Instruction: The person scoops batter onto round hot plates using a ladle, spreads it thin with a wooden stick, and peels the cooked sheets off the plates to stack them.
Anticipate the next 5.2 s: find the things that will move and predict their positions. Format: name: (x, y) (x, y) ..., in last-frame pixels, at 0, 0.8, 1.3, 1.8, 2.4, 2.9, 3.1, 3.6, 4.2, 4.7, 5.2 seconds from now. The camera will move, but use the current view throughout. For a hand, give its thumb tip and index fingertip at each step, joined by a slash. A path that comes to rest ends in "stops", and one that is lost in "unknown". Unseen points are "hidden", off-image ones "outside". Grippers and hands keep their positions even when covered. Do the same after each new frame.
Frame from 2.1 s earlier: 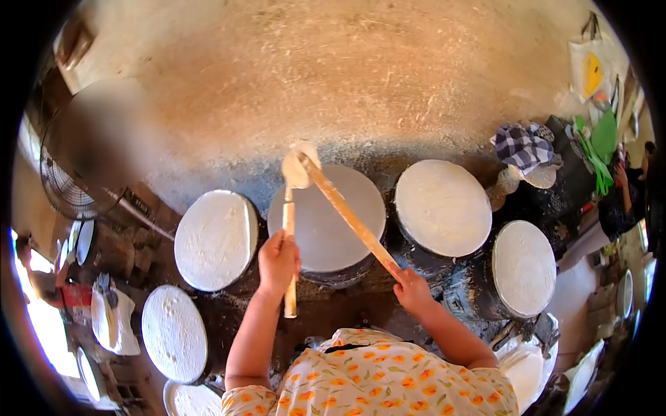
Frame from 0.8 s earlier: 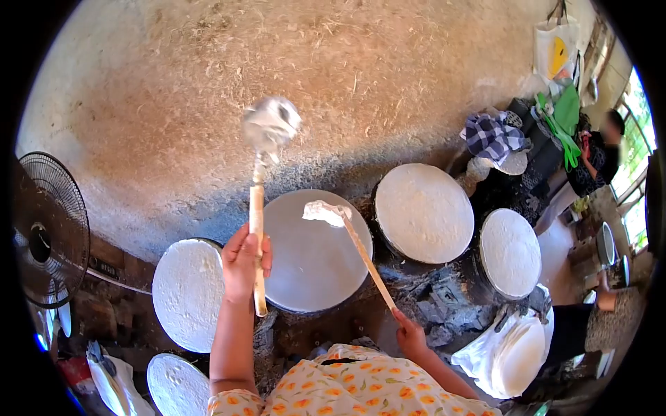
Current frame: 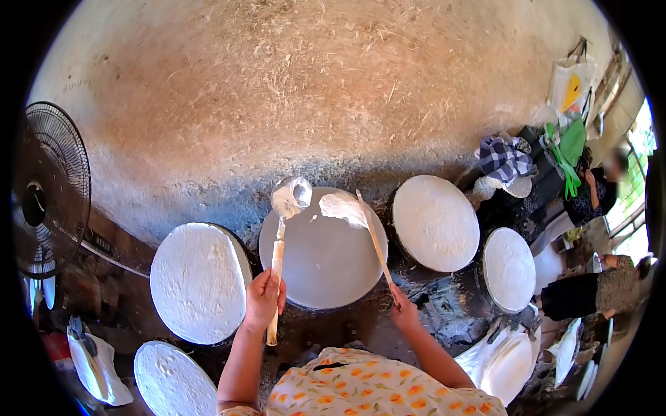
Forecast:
metal ladle with wooden handle: (278, 252) (260, 256) (255, 261) (256, 269) (260, 292) (265, 307) (275, 304) (291, 310) (233, 347) (257, 354) (273, 339)
flat wooden spreading stick: (376, 242) (350, 224) (352, 223) (330, 227) (320, 257) (332, 276) (331, 248) (346, 262) (337, 305) (340, 312) (362, 299)
left hand: (275, 276)/(283, 285) (260, 282)/(267, 291) (256, 284)/(265, 294) (259, 293)/(268, 304) (268, 315)/(279, 322) (276, 329)/(286, 333) (285, 325)/(296, 331) (300, 331)/(308, 332) (237, 377)/(250, 360) (258, 379)/(266, 367) (274, 364)/(282, 365)
right hand: (395, 305)/(393, 284) (379, 280)/(373, 259) (380, 273)/(372, 252) (371, 271)/(360, 251) (373, 272)/(353, 260) (400, 274)/(377, 269) (391, 264)/(372, 255) (400, 271)/(382, 261) (387, 346)/(375, 335) (382, 358)/(368, 344) (396, 352)/(389, 338)

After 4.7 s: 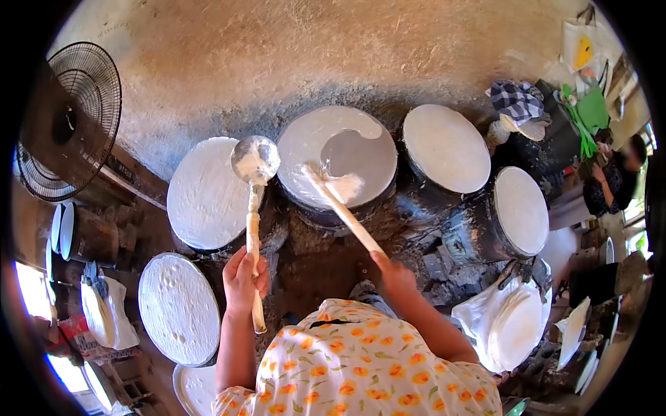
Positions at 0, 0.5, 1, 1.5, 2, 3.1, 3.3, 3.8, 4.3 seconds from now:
metal ladle with wooden handle: (253, 226) (270, 212) (282, 192) (287, 187) (292, 185) (286, 209) (292, 202) (289, 191) (293, 217)
flat wooden spreading stick: (346, 215) (369, 203) (374, 185) (364, 127) (354, 152) (376, 174) (345, 169) (355, 187) (339, 179)
left hand: (249, 253)/(261, 244) (268, 238)/(277, 242) (281, 214)/(291, 215) (286, 211)/(296, 208) (289, 209)/(302, 204) (286, 231)/(295, 235) (292, 222)/(300, 230) (293, 203)/(299, 211) (289, 234)/(302, 234)
right hand: (386, 273)/(372, 252) (401, 266)/(394, 247) (410, 240)/(402, 225) (402, 178)/(396, 162) (397, 195)/(384, 176) (403, 222)/(394, 199) (391, 215)/(380, 194) (416, 224)/(398, 208) (397, 241)/(381, 217)

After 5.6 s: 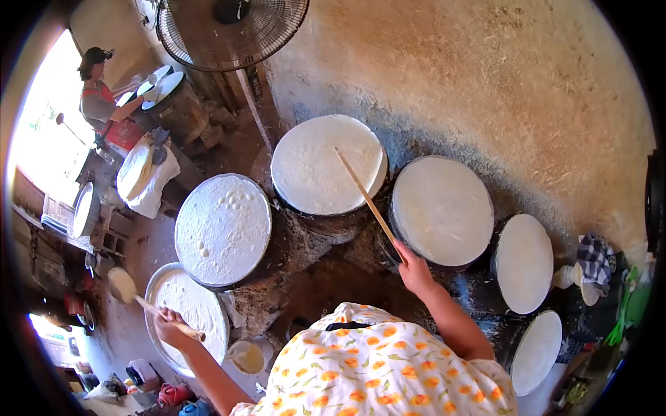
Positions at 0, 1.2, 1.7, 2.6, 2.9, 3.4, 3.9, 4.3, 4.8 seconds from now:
metal ladle with wooden handle: (150, 308) hidden hidden (215, 328) stops
flat wooden spreading stick: (368, 201) (462, 317) (530, 371) (512, 321) (504, 312) (480, 320) outside outside outside
thin round white cooked sheet: (327, 164) (327, 164) (327, 164) (331, 164) (318, 142) (335, 177) outside outside outside
left hand: (155, 314)/(160, 308) (335, 289)/(337, 289) (393, 323)/(394, 324) (360, 191)/(358, 187) (325, 172)/(326, 169) (328, 164)/(336, 152) outside outside (454, 413)/(453, 415)
right hand: (403, 262)/(397, 239) (434, 372)/(449, 354) (492, 405)/(510, 394) (470, 384)/(487, 366) (466, 377)/(482, 359) (439, 384)/(456, 368) outside outside outside

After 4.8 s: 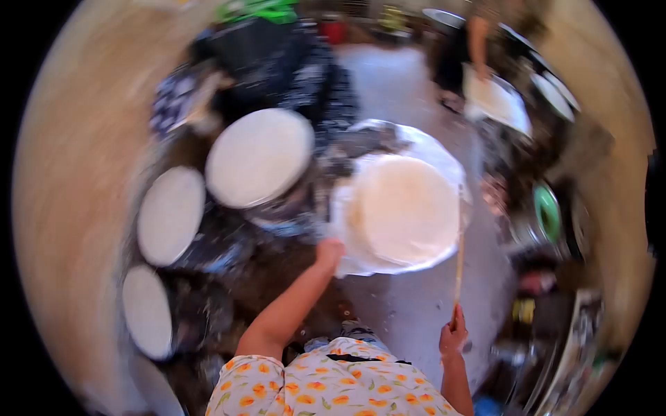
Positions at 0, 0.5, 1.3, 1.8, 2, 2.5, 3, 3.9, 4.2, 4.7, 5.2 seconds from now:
metal ladle with wooden handle: outside outside outside outside outside outside hidden hidden outside (138, 393) (128, 402)
flat wooden spreading stick: (460, 255) (240, 257) outside outside outside outside outside outside (151, 410) (150, 360) (153, 368)
left hand: (341, 245)/(343, 247) (274, 406)/(273, 404) outside outside outside outside unknown
right hand: (449, 326)/(459, 304) (313, 288)/(290, 275) outside outside outside outside outside outside (175, 391)/(162, 398) (183, 362)/(167, 360) (185, 375)/(172, 372)

